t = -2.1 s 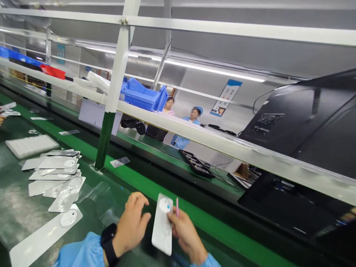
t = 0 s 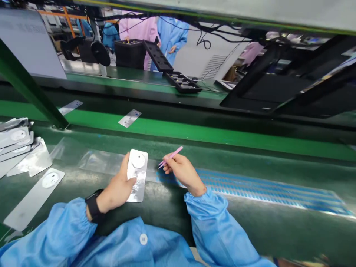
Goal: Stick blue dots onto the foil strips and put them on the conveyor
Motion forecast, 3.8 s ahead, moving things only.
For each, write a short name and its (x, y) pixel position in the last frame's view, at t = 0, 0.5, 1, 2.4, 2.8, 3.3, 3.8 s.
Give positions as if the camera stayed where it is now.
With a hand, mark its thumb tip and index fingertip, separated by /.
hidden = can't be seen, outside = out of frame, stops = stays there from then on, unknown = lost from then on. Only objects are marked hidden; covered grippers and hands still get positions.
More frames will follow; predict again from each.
pink tweezers: (171, 156) (167, 159) (168, 159) (155, 158) stops
silver foil strip: (136, 176) (137, 187) (137, 190) stops
left hand: (131, 178)/(126, 152) (130, 187)/(139, 169) (142, 186)/(144, 171) (143, 188)/(142, 172) (143, 188)/(142, 172) (143, 188)/(142, 173) (142, 187)/(142, 177)
right hand: (161, 156)/(162, 162) (159, 162)/(161, 165) (156, 159)/(160, 167) (148, 161)/(148, 166) stops

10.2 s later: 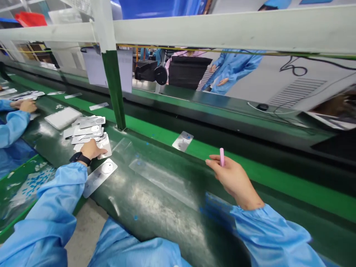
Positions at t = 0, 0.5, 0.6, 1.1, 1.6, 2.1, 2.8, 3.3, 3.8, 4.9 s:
pink tweezers: (222, 158) (232, 179) (237, 180) (224, 197) (218, 201) (221, 201) (211, 190) (210, 190) stops
silver foil strip: (100, 177) (128, 186) (135, 189) (175, 202) (186, 210) (184, 212) (184, 215) (185, 214) (185, 214) (188, 212)
right hand: (205, 161)/(206, 159) (225, 171)/(218, 174) (226, 173)/(216, 174) (206, 195)/(211, 200) (204, 201)/(205, 204) (206, 198)/(209, 207) (197, 188)/(200, 195) (197, 189)/(199, 194) (197, 189)/(199, 195) (194, 190)/(195, 194)

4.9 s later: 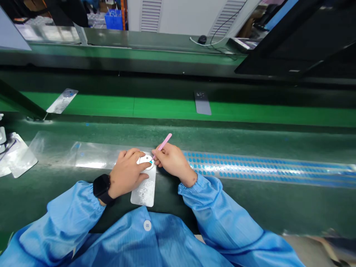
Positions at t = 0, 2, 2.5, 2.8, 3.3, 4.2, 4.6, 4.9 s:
pink tweezers: (162, 145) (174, 100) (167, 118) (186, 132) (178, 138) (172, 145) (166, 144) (165, 144)
silver foil strip: (144, 180) (81, 97) stops
silver foil strip: (202, 102) (172, 95) (140, 130) (128, 172) (146, 180) stops
left hand: (146, 175)/(150, 166) (115, 138)/(113, 135) (125, 139)/(117, 129) (134, 157)/(133, 137) (145, 171)/(150, 157) stops
right hand: (152, 151)/(153, 155) (167, 103)/(174, 101) (157, 128)/(149, 127) (174, 139)/(171, 140) (166, 140)/(168, 144) (160, 147)/(163, 152) (154, 148)/(156, 153) (154, 148)/(157, 153)

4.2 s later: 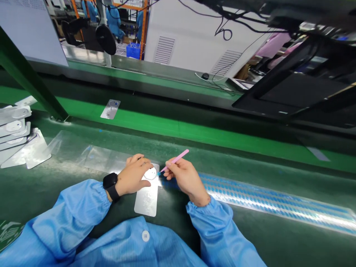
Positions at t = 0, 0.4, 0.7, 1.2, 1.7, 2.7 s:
pink tweezers: (175, 160) (168, 159) (168, 159) stops
right hand: (164, 161)/(165, 166) (157, 161)/(158, 166) stops

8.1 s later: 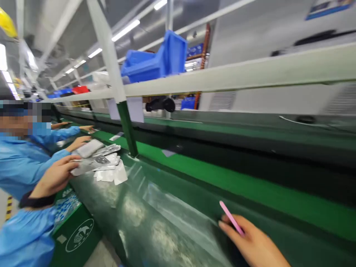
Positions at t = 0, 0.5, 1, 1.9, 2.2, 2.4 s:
pink tweezers: (231, 219) (293, 237) (266, 242) (250, 237) (242, 235) (243, 236)
silver foil strip: (91, 164) (190, 231) outside outside stops
left hand: (80, 164)/(80, 163) (183, 237)/(178, 230) (197, 245)/(201, 254) (209, 263)/(216, 240) stops
right hand: (222, 217)/(222, 222) (275, 225)/(267, 231) (243, 233)/(251, 244) (230, 229)/(236, 246) (225, 230)/(228, 243) (225, 232)/(227, 242)

